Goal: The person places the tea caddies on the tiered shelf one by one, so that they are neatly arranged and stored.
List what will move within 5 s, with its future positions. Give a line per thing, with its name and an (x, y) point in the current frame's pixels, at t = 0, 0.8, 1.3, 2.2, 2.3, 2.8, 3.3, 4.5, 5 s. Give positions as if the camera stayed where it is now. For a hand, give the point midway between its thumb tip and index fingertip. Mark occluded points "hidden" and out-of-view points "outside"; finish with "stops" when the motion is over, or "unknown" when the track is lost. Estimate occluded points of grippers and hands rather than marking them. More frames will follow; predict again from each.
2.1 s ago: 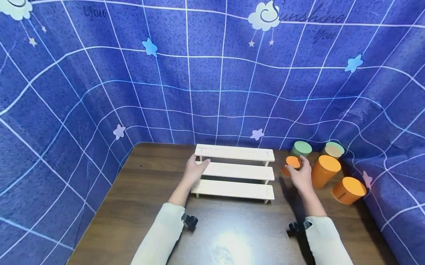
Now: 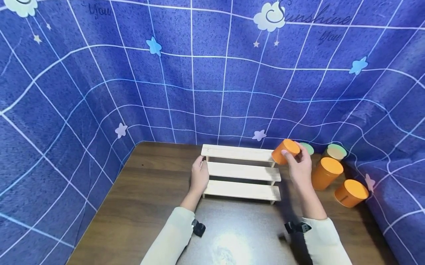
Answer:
small orange tea caddy: (286, 152) (256, 155) (239, 159) (222, 165) (220, 166) (216, 163) stops
right hand: (284, 146) (255, 151) (239, 156) (218, 165) (216, 165) (213, 163) (215, 163) (240, 166) (276, 159)

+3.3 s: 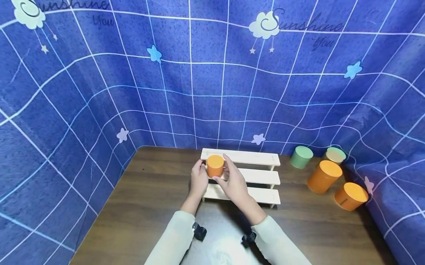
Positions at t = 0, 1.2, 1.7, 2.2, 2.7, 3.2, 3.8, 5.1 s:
wide short orange tea caddy: (351, 197) (351, 197) (351, 197) (351, 197) (351, 197) (350, 195) (354, 196) (371, 183)
right hand: (214, 166) (239, 169) (274, 162) (315, 158) (350, 170) (352, 182) (352, 194) (372, 177)

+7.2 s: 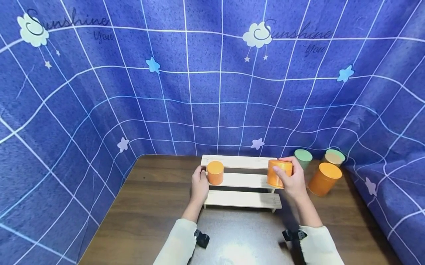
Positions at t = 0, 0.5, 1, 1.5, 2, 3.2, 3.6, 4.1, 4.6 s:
wide short orange tea caddy: (280, 174) (265, 174) (246, 175) (237, 174) stops
right hand: (273, 164) (257, 165) (238, 172) (229, 176) (231, 174) (273, 159) (287, 153) (289, 158) (290, 163)

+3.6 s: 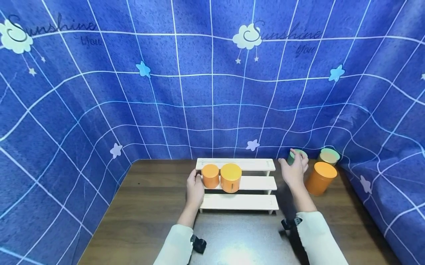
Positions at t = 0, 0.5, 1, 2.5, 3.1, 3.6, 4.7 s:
green tea caddy: (296, 157) (296, 157) (293, 161) (290, 157) (281, 158) (262, 168) (257, 177)
right hand: (282, 153) (284, 159) (285, 164) (285, 157) (280, 155) (261, 162) (253, 178)

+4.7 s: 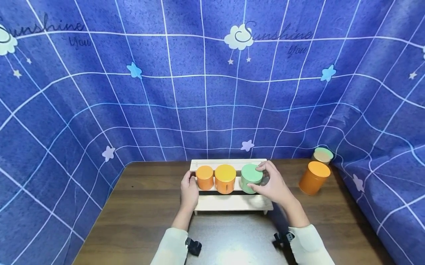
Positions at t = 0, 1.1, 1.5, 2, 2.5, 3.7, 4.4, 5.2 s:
tall gold tea caddy: (321, 158) (321, 158) hidden hidden hidden (299, 156) (293, 168) (275, 174)
right hand: (248, 179) (308, 155) (311, 148) (315, 153) (314, 157) (308, 142) (288, 151) (276, 156)

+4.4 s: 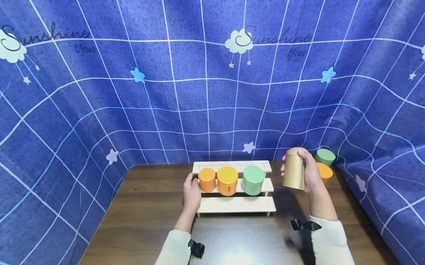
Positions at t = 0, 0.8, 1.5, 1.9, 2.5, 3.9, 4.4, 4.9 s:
tall gold tea caddy: (294, 169) (276, 175) (265, 177) (254, 181) (227, 193) (209, 200) (209, 197) (209, 197)
right hand: (289, 152) (277, 157) (263, 163) (249, 174) (223, 195) (205, 201) stops

